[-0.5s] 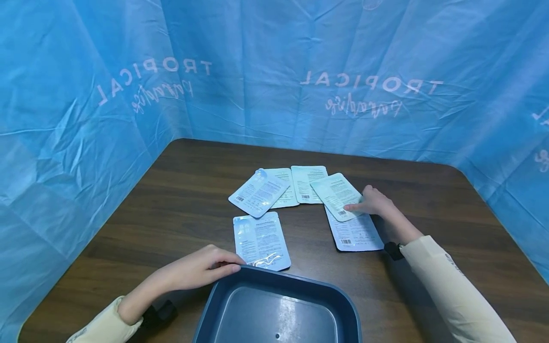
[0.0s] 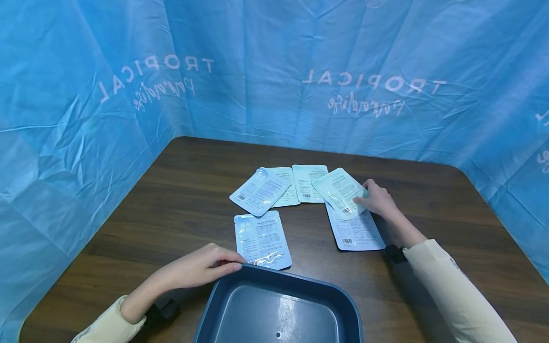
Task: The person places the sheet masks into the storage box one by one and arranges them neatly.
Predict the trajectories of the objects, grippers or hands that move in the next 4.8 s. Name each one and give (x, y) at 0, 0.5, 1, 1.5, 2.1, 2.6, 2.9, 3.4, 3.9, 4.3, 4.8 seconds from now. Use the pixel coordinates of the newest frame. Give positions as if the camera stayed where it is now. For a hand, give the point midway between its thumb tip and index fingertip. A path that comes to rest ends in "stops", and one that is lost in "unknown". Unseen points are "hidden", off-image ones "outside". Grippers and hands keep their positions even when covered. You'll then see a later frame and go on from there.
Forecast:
mint green sheet mask packet: (341, 193) (352, 185) (331, 205) (288, 298) (275, 322) (276, 327) stops
right hand: (362, 194) (378, 178) (362, 195) (316, 273) (295, 303) (293, 317) (295, 308) (327, 226) (338, 213) (338, 217) (343, 217)

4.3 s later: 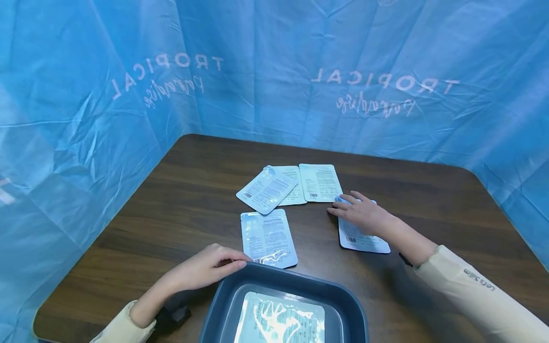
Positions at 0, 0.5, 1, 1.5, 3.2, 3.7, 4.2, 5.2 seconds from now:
light blue sheet mask packet: (363, 227) (363, 229) (360, 232) (343, 218) (284, 325) stops
right hand: (345, 217) (350, 217) (354, 219) (364, 211) (289, 309) (290, 304) (283, 253) (255, 245)

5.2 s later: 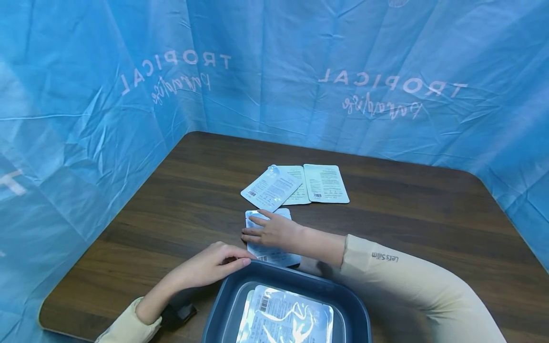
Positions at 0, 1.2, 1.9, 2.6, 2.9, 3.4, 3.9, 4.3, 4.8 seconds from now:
light blue sheet mask packet: (272, 240) (316, 236) (309, 277) (288, 317) (286, 322) stops
right hand: (259, 243) (322, 218) (329, 253) (296, 297) (293, 309) (290, 312) (289, 284) (299, 189) (288, 173)

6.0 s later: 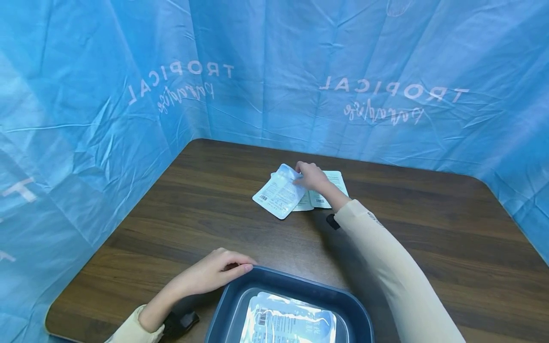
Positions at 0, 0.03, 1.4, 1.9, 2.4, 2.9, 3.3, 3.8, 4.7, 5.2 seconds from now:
light blue sheet mask packet: (280, 191) (281, 192) (317, 296) (288, 323) (284, 327) (288, 327) stops
mint green sheet mask packet: (329, 189) (329, 189) (329, 189) (329, 189) (329, 189) (329, 189) (329, 189) (329, 189) (332, 195) (335, 203)
right hand: (297, 178) (298, 178) (345, 278) (311, 324) outside (321, 305) (334, 194) (321, 179) (325, 183) (341, 185)

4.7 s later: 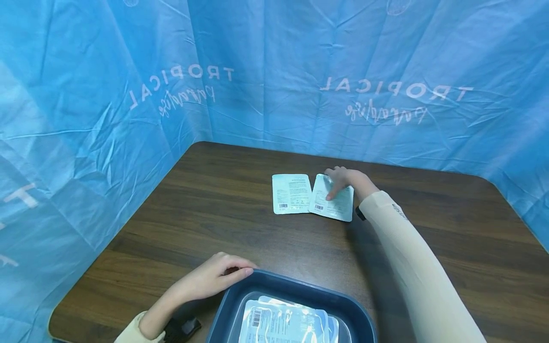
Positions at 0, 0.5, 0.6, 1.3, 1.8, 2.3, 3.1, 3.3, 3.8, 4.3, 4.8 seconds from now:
mint green sheet mask packet: (332, 197) (336, 205) (337, 206) (357, 222) (363, 228) (314, 308) (283, 332) (282, 332) (283, 337) stops
right hand: (327, 185) (343, 187) (346, 187) (374, 197) (382, 205) (344, 275) (317, 323) (317, 326) (324, 316) (307, 192) (292, 179)

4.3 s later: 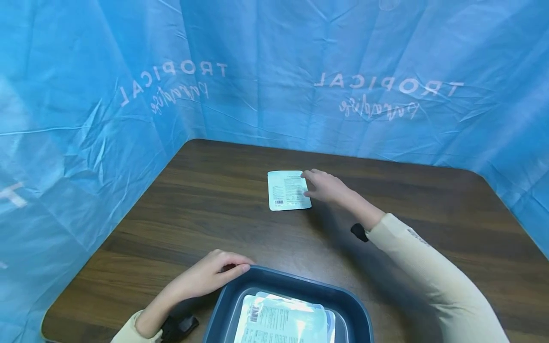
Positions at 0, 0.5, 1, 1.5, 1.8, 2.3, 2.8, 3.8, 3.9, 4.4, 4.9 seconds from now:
mint green sheet mask packet: (288, 191) (288, 190) (290, 195) (291, 196) (291, 195) (290, 197) (302, 198) (329, 225) (326, 234) (304, 292) (291, 326)
right hand: (303, 188) (288, 175) (287, 183) (286, 183) (286, 184) (286, 182) (298, 174) (340, 191) (339, 197) (319, 256) (303, 293)

